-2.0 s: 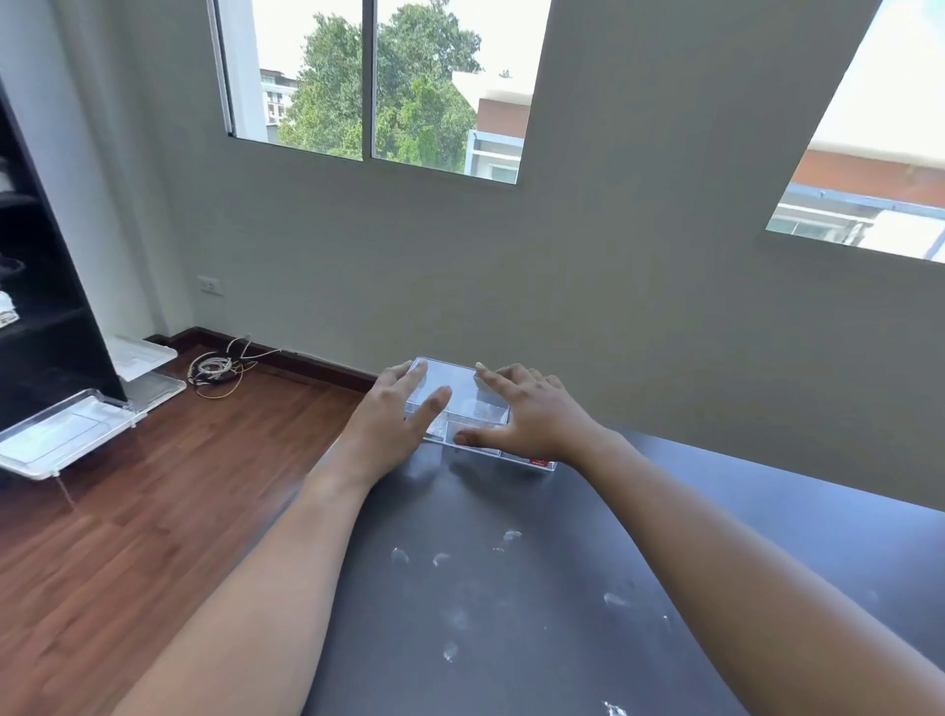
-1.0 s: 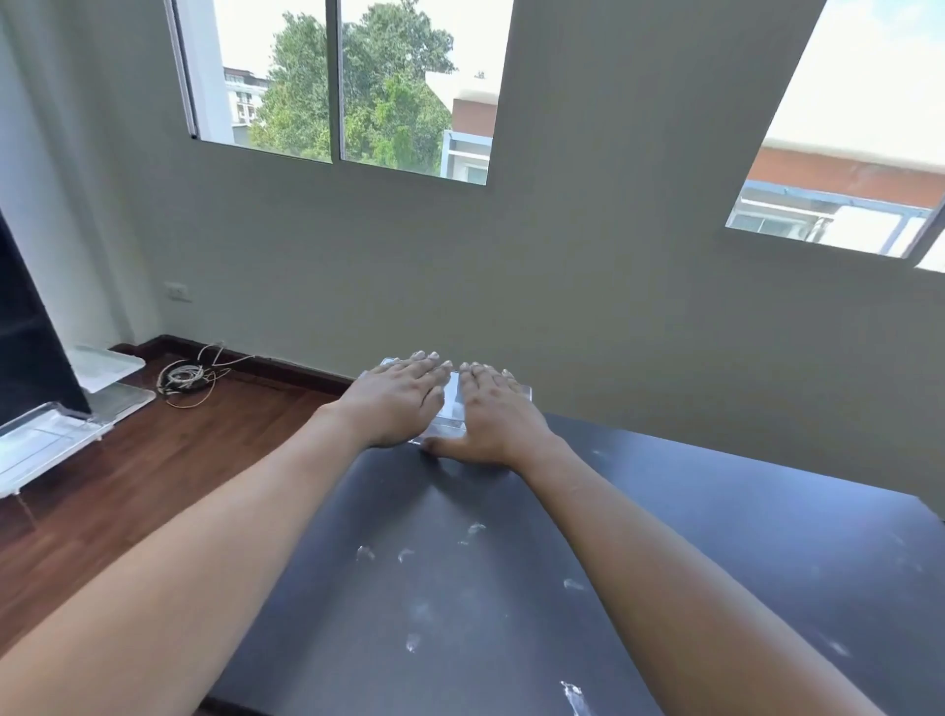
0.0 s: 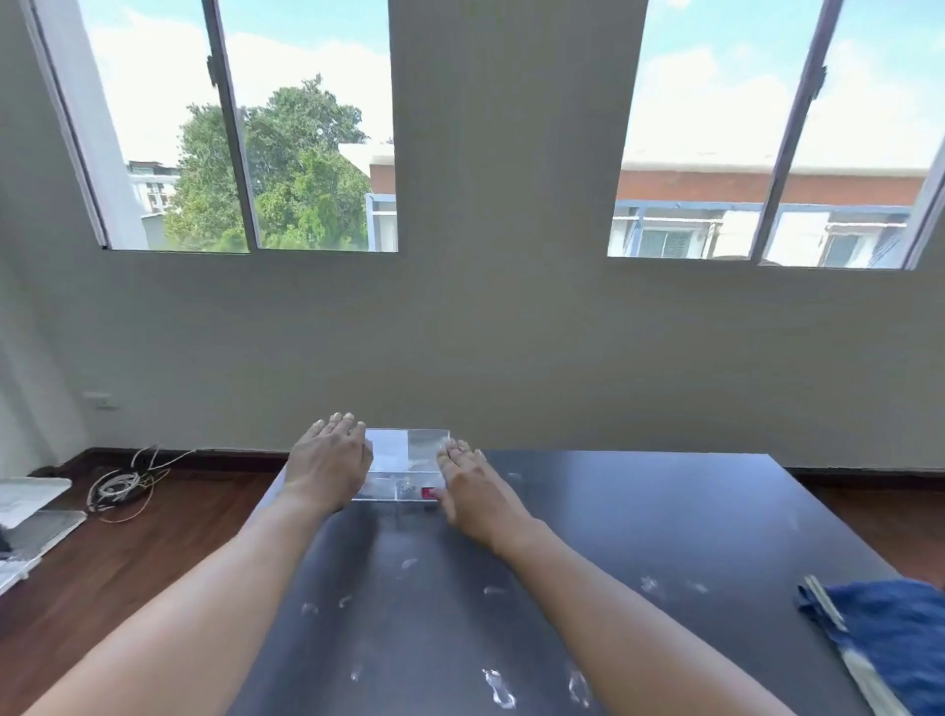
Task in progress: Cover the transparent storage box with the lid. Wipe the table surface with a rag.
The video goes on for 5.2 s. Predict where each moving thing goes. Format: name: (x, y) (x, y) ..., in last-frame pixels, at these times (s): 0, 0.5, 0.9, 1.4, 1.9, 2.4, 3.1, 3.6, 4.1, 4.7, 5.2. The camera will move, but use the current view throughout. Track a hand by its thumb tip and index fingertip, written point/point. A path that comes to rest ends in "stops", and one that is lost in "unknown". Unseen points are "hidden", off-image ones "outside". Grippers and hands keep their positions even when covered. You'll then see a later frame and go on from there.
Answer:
folded dark blue rag: (889, 642) (889, 642) (889, 642) (909, 667) (857, 609) (632, 560) (565, 564) (605, 588) (528, 568) (523, 572) (390, 593)
left hand: (363, 440)/(358, 424) (613, 480)/(601, 452) (839, 580)/(802, 548) (855, 595)/(836, 587) (803, 531)/(801, 531) (587, 488)/(582, 483) (403, 547)/(407, 531) (348, 562)/(356, 544) (360, 564)/(360, 534) (283, 572)/(294, 554) (278, 574)/(290, 556)
right hand: (438, 484)/(445, 440) (665, 495)/(652, 493) (891, 565)/(880, 537) (941, 624)/outside (913, 552)/(906, 552) (682, 514)/(676, 505) (523, 563)/(516, 516) (575, 592)/(570, 534) (477, 568)/(485, 519) (472, 574)/(479, 521) (333, 614)/(341, 552)

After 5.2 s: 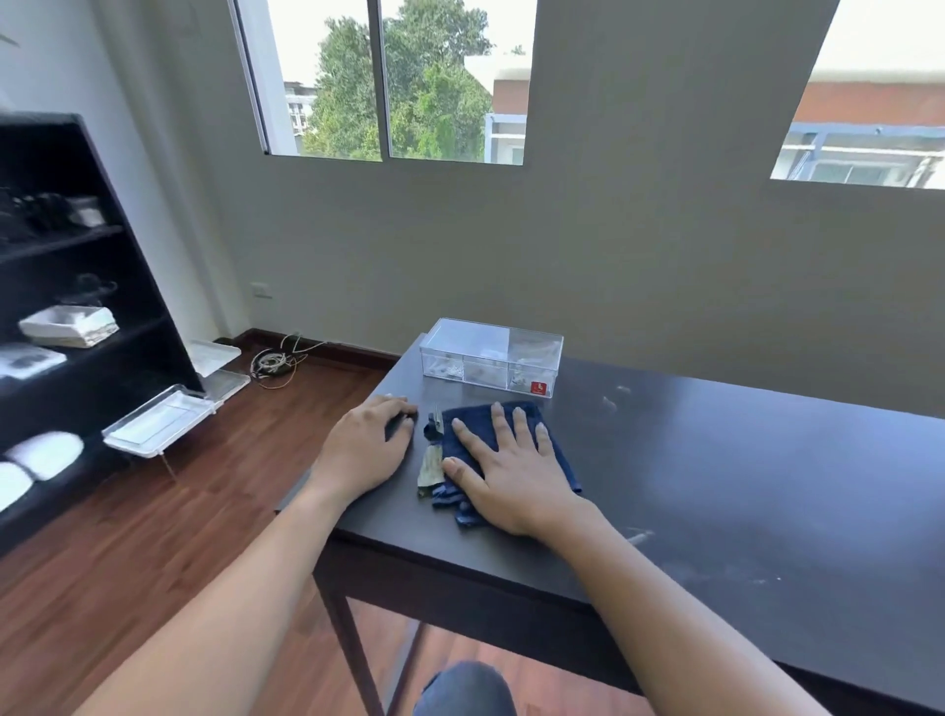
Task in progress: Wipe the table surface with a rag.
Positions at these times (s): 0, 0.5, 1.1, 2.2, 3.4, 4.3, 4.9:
folded dark blue rag: (498, 459) (505, 456) (681, 467) (652, 418) (632, 508) (726, 558) outside
left hand: (407, 423)/(416, 413) (411, 425)/(428, 416) (449, 449)/(460, 432) (517, 436)/(526, 410) (507, 443)/(522, 432) (556, 466)/(569, 467) (777, 501)/(778, 490)
right hand: (451, 459)/(459, 416) (453, 445)/(471, 407) (652, 451)/(669, 426) (610, 407)/(611, 384) (602, 514)/(583, 469) (687, 554)/(671, 496) (930, 613)/(921, 552)

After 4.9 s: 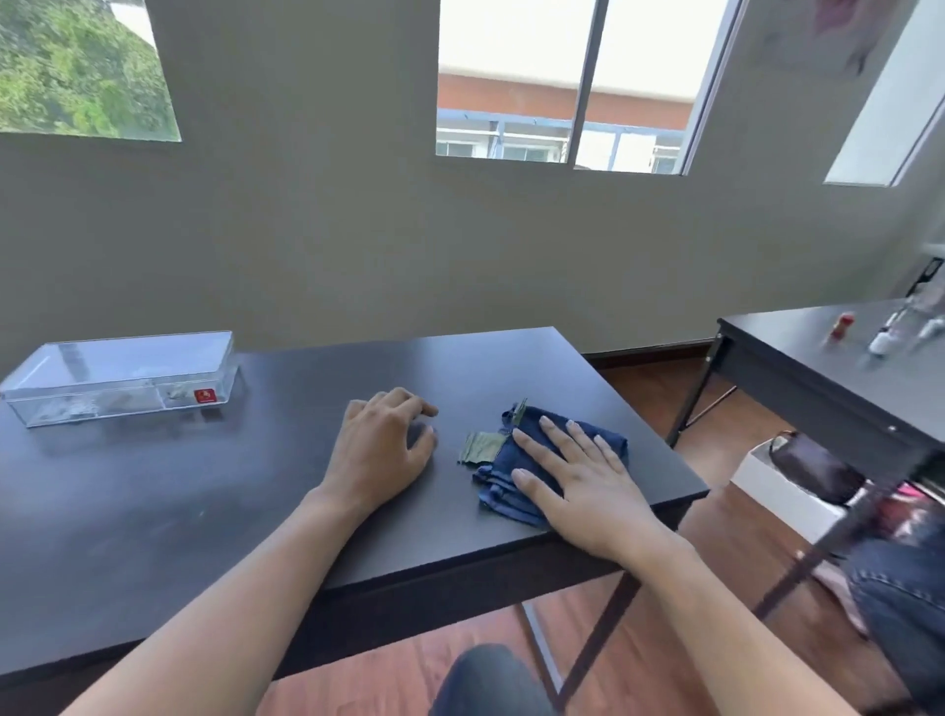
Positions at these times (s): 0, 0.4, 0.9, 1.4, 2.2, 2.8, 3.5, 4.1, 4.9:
folded dark blue rag: (549, 464) (600, 434) (597, 440) (538, 353) (499, 425) (592, 426) (541, 344) (581, 394) (605, 421)
left hand: (429, 429)/(433, 418) (442, 430)/(430, 400) (443, 429)/(428, 394) (447, 423)/(430, 389) (424, 418)/(404, 386) (432, 424)/(416, 399) stops
right hand: (523, 470)/(521, 428) (567, 423)/(578, 397) (563, 443)/(572, 408) (504, 349)/(520, 333) (461, 431)/(466, 393) (564, 426)/(574, 396) (526, 339)/(548, 327) (562, 393)/(584, 370) (590, 415)/(621, 391)

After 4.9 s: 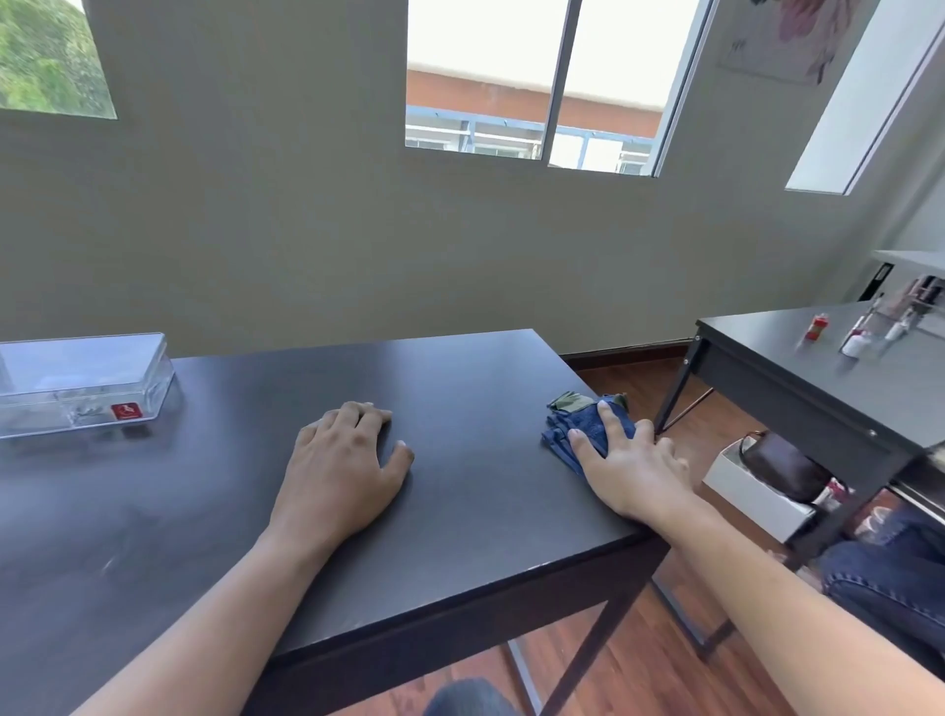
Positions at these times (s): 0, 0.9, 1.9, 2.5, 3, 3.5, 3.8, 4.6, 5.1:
folded dark blue rag: (594, 433) (531, 355) (481, 513) (440, 444) (397, 358) (361, 368) (345, 414) (325, 528) outside
left hand: (398, 440)/(385, 413) (402, 437)/(390, 412) (376, 444)/(354, 431) (249, 484)/(255, 443) (248, 477)/(252, 437) (249, 478)/(253, 440) (250, 483)/(251, 448) outside outside
right hand: (578, 427)/(609, 399) (518, 350)/(547, 336) (430, 541)/(448, 468) (388, 460)/(406, 412) (344, 361)/(374, 338) (325, 377)/(327, 352) (301, 433)/(301, 397) (277, 569)/(264, 502) outside

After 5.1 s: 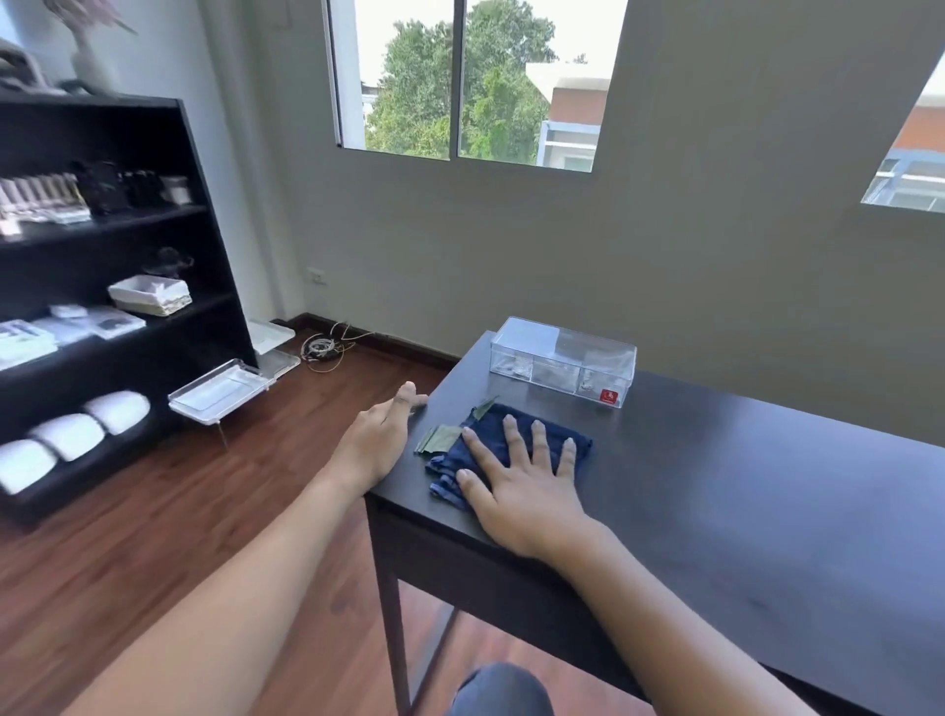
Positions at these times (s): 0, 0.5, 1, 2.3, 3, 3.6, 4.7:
folded dark blue rag: (506, 461) (482, 482) (605, 520) (713, 414) (882, 628) outside outside
left hand: (410, 384)/(430, 402) (445, 405)/(445, 418) (572, 462)/(557, 438) (651, 472)/(644, 441) (750, 512)/(740, 485) (871, 543)/(854, 506) (883, 543)/(858, 504)
right hand: (463, 469)/(467, 425) (438, 496)/(439, 448) (574, 535)/(572, 477) (670, 407)/(676, 389) (827, 630)/(809, 557) outside outside

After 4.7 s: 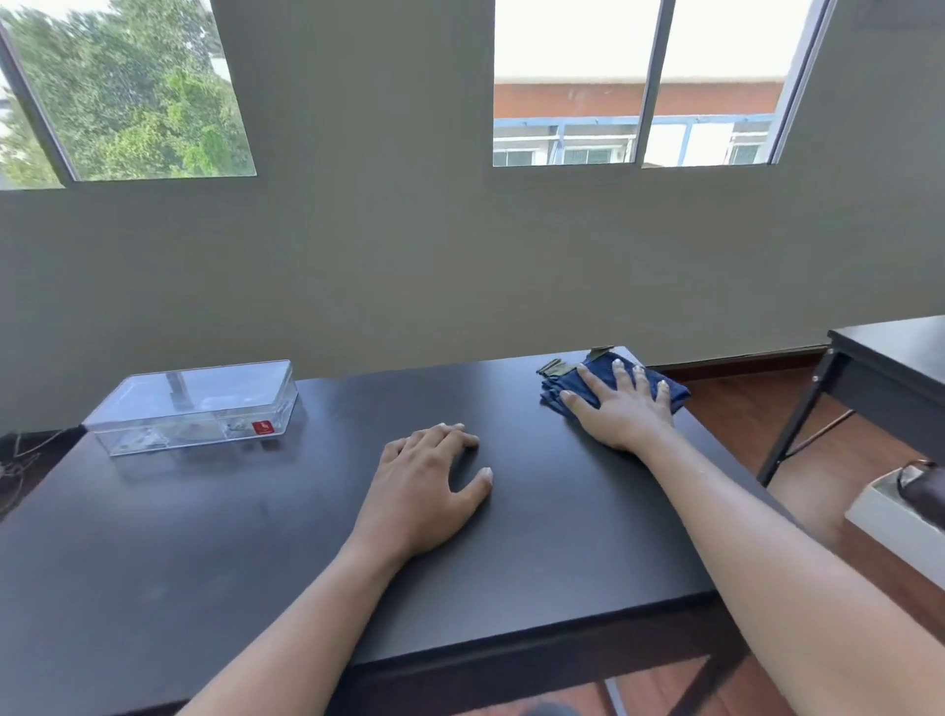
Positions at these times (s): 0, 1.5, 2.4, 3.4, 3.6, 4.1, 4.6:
folded dark blue rag: (611, 387) (485, 424) (104, 657) (246, 589) (360, 574) (455, 557) (540, 515)
left hand: (487, 468)/(477, 439) (407, 426)/(415, 405) (23, 593)/(54, 560) (150, 551)/(171, 533) (292, 509)/(301, 497) (444, 486)/(411, 475) (504, 432)/(477, 434)
right hand: (565, 389)/(584, 364) (436, 446)/(442, 407) outside/(10, 669) (194, 619)/(196, 548) (327, 601)/(326, 527) (511, 508)/(538, 476) (634, 439)/(628, 450)

